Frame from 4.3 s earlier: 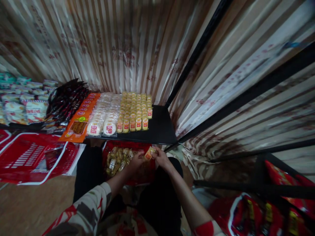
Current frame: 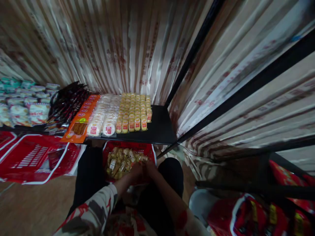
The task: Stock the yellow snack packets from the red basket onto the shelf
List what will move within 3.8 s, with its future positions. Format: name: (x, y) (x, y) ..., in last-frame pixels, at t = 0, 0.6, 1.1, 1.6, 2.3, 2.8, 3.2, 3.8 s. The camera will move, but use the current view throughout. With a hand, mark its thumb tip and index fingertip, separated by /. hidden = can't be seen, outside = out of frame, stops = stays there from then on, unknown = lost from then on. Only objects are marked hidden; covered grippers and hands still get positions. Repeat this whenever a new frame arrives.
yellow snack packet: hidden (143, 166) (143, 158) (145, 154) (158, 140) (155, 122) (151, 121) (150, 119)

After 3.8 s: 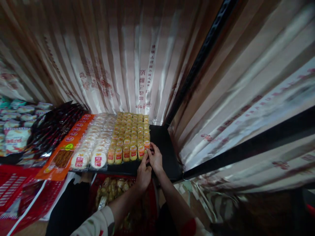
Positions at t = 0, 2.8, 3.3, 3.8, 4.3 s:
yellow snack packet: hidden (136, 206) (142, 194) (149, 184) (154, 159)
left hand: (149, 168)/(148, 153) (132, 210)/(135, 207) (138, 194)/(138, 190) (147, 177)/(151, 171) (151, 172)/(151, 156)
right hand: (148, 149)/(149, 144) (138, 198)/(138, 193) (148, 193)/(148, 181) (151, 187)/(149, 179) (155, 161)/(156, 157)

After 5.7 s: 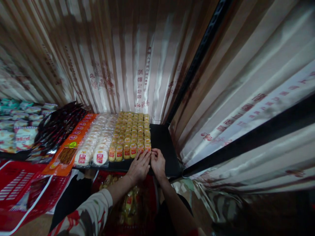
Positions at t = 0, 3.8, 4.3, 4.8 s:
right hand: (153, 153)/(151, 151) (154, 118)/(147, 117) (155, 119)/(149, 118) unknown

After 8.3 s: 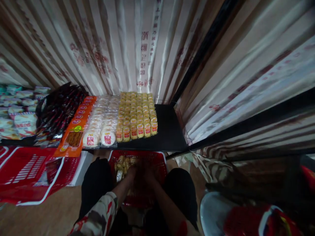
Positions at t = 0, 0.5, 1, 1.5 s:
right hand: (140, 169)/(137, 164) (141, 167)/(138, 164) (145, 174)/(144, 166) (143, 183)/(147, 166)

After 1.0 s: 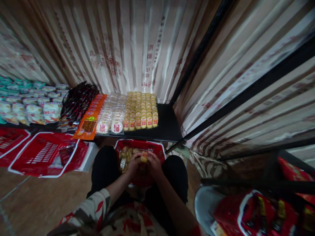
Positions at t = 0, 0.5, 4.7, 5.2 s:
yellow snack packet: (144, 158) (145, 155) (157, 99) (157, 99)

